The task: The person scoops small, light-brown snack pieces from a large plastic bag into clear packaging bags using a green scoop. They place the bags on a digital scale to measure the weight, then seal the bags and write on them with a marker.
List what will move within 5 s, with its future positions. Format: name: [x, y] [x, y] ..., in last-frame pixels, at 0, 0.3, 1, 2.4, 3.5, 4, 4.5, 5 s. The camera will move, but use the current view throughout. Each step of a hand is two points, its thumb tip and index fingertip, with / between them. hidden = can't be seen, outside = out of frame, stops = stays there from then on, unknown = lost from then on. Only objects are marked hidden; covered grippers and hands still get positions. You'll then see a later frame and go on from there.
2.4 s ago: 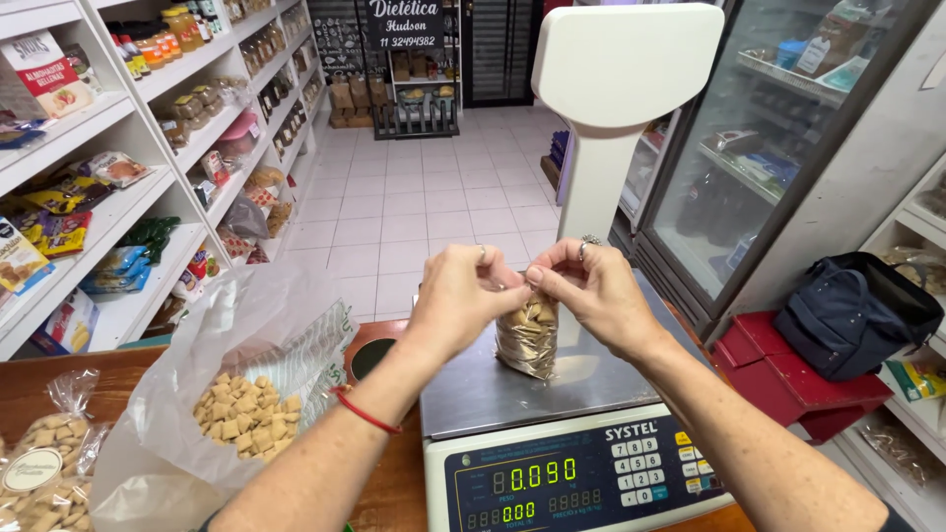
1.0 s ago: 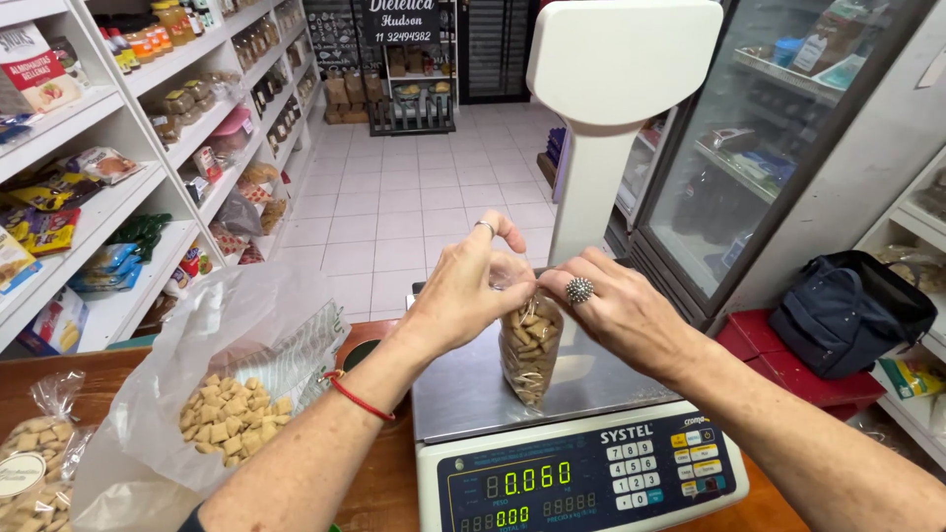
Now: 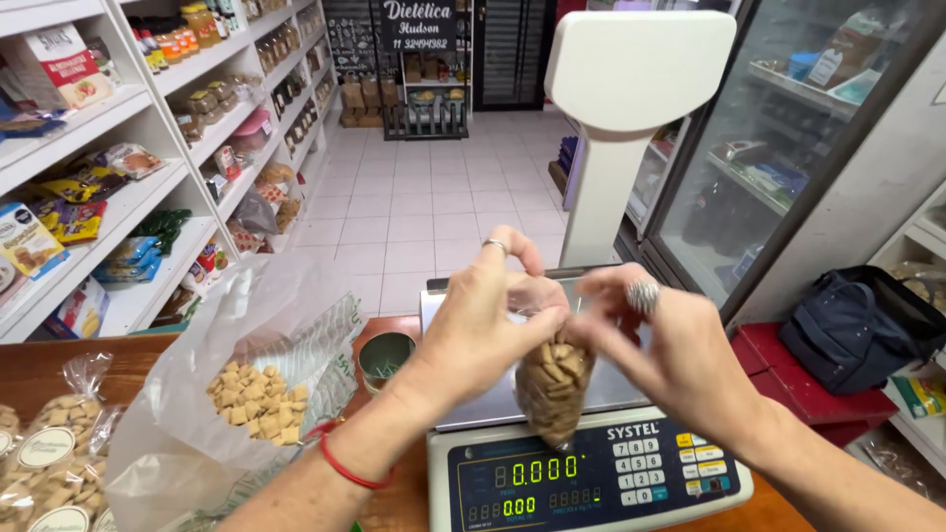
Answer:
filled clear snack bag: [553, 377] [540, 428] [506, 490] outside outside stops
large translucent plastic bag of snacks: [236, 392] [236, 392] [236, 392] [236, 392] [236, 392] [236, 392] [236, 392] [230, 362]
black and red marker: hidden hidden hidden outside outside [279, 518] [310, 506] outside
left hand: [557, 313]/[532, 275] [543, 355]/[525, 304] [503, 413]/[486, 350] [17, 500]/outside outside outside outside outside/[254, 498]
right hand: [579, 331]/[581, 291] [586, 362]/[561, 330] [543, 425]/[525, 384] outside outside [294, 527]/[283, 511] [318, 498]/[310, 489] outside

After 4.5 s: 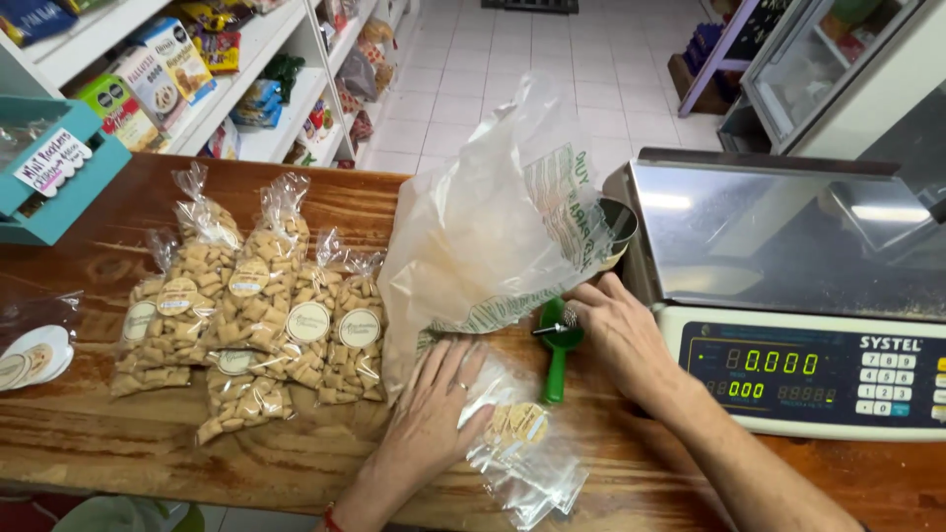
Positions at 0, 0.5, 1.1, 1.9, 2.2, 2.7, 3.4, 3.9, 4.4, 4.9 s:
large translucent plastic bag of snacks: [495, 236] [487, 179] stops
black and red marker: [553, 330] [545, 372] [536, 419] [664, 379] [604, 382] [563, 392] stops
clear packaging bag with round label: [514, 429] [487, 387] stops
stack of empty clear bags: [525, 451] [481, 415] stops
left hand: [488, 404]/[478, 344] [484, 356]/[501, 313] [525, 425]/[520, 379] [501, 417]/[497, 452] [489, 433]/[496, 439] [511, 456]/[500, 446] [512, 456]/[501, 447] [514, 459]/[500, 449] [513, 460]/[504, 447] [514, 462]/[509, 443]
right hand: [582, 320]/[568, 312] [572, 369]/[559, 351] [569, 404]/[557, 383] [632, 371]/[614, 387] [557, 382]/[555, 371] [523, 405]/[523, 394] [521, 406]/[521, 399] [523, 405]/[523, 393] stops

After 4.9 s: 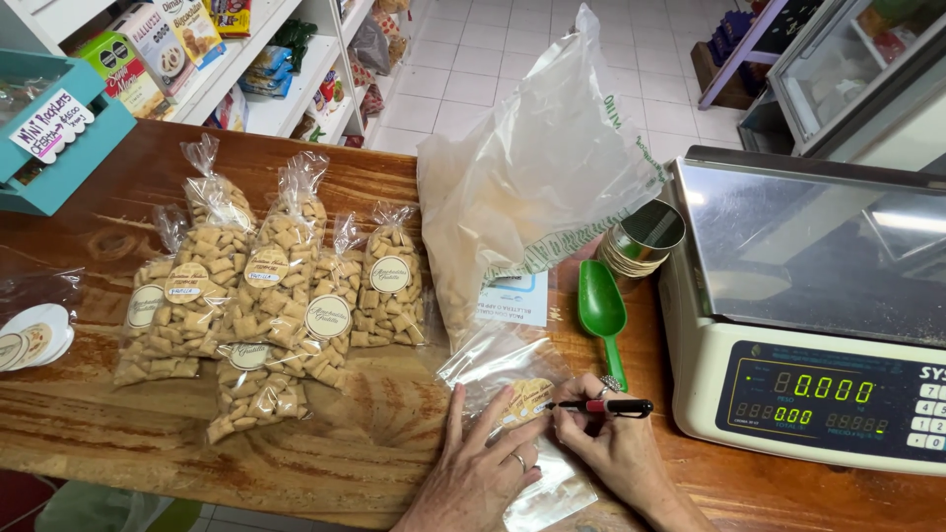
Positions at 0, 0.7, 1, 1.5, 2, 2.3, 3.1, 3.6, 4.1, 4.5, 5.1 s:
black and red marker: [599, 406] [601, 404] [603, 405] [606, 406] [609, 404] [610, 403] [635, 394] [630, 408] [554, 424] [354, 385] [357, 390]
left hand: [541, 479]/[534, 457] [542, 477]/[535, 456] [542, 477]/[536, 456] [542, 476]/[538, 454] [544, 475]/[535, 458] [544, 475]/[537, 453] [541, 467]/[533, 452] [541, 433]/[536, 438] [487, 453]/[482, 455] [338, 423]/[311, 416] [435, 403]/[430, 384]
right hand: [559, 420]/[558, 407] [560, 416]/[561, 401] [562, 417]/[563, 405] [563, 416]/[566, 404] [567, 415]/[569, 403] [568, 414]/[570, 405] [582, 402]/[583, 388] [585, 424]/[589, 418] [511, 453]/[511, 466] [479, 340]/[487, 307] [510, 328]/[512, 326]

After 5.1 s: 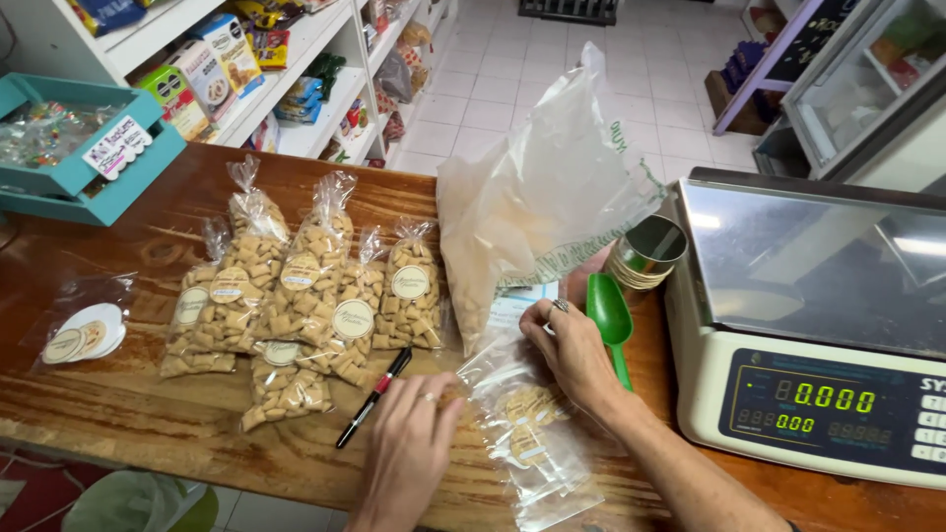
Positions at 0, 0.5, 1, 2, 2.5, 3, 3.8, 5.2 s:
large translucent plastic bag of snacks: [540, 197] [540, 197] [540, 197] [540, 197] [540, 197] [540, 197] [540, 197] [531, 218]
clear packaging bag with round label: [528, 408] [577, 422] [586, 431] outside outside outside outside hidden
left hand: [456, 405]/[451, 388] [508, 384]/[503, 351] [505, 388]/[499, 346] [765, 399]/[757, 413] outside/[901, 326] [846, 409]/[836, 404] [673, 412]/[670, 388] [485, 348]/[488, 353]
right hand: [527, 335]/[529, 333] [546, 344]/[548, 341] [543, 369]/[541, 360] [788, 405]/[759, 389] outside [846, 423]/[872, 431] [769, 453]/[767, 436] [564, 197]/[549, 186]

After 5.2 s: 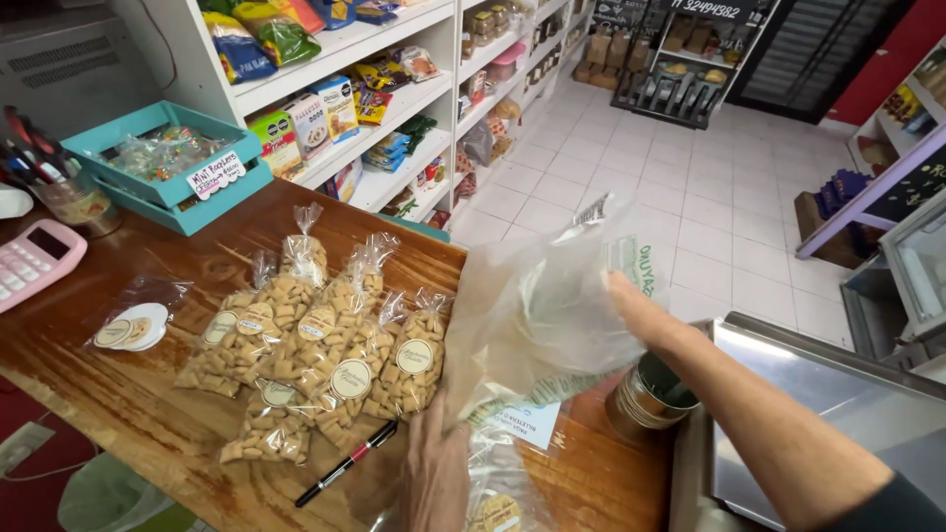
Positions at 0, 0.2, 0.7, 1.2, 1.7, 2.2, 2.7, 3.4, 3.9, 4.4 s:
large translucent plastic bag of snacks: [540, 322] [551, 328] [572, 340] stops
green plastic scoop: hidden [532, 369] [577, 348] [766, 382] outside outside outside outside outside hidden
clear packaging bag with round label: hidden hidden hidden [559, 450] [803, 449] [857, 486] [883, 477] [868, 400] [925, 454] [928, 474]
left hand: [462, 442]/[464, 448] [461, 429]/[460, 435] [440, 456]/[436, 455] [670, 506]/[676, 466] outside outside outside outside outside [901, 370]/[927, 279]
right hand: [575, 311]/[563, 295] [588, 318]/[581, 310] [642, 334]/[649, 346] [903, 421]/[858, 407] outside outside outside outside outside unknown

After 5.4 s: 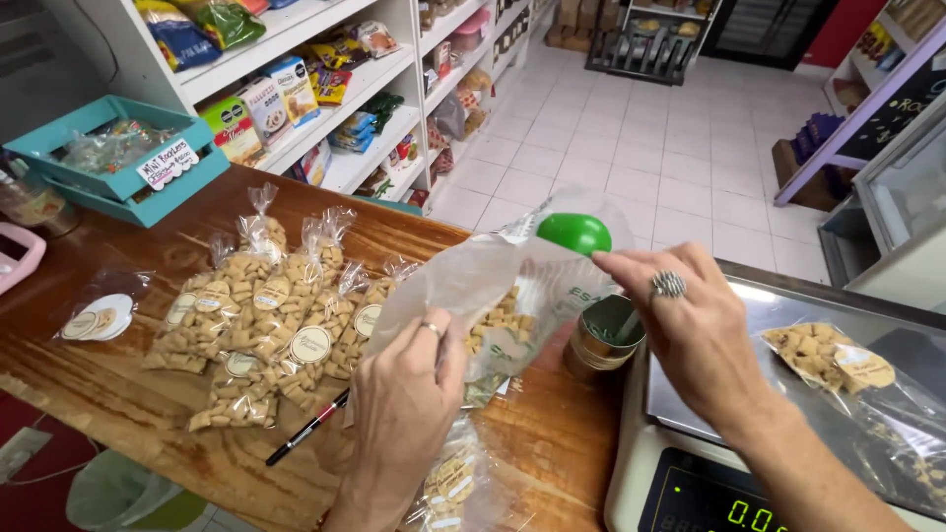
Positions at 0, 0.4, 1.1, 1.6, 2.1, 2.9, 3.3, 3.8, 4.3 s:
large translucent plastic bag of snacks: [488, 303] [499, 332] [520, 327] stops
green plastic scoop: [575, 235] [547, 309] [560, 328] [571, 343] [783, 439] outside outside outside hidden
clear packaging bag with round label: [854, 372] [854, 372] [854, 372] [854, 372] [854, 372] [898, 390] [911, 369] outside outside
left hand: [451, 334]/[453, 332] [483, 431]/[437, 375] [429, 405]/[385, 341] [420, 424]/[347, 340] [663, 465]/[648, 387] outside outside outside [663, 324]/[654, 243]
right hand: [622, 286]/[597, 254] [567, 349]/[542, 315] [528, 382]/[515, 374] [630, 361]/[608, 349] [926, 518]/[867, 483] outside outside outside unknown

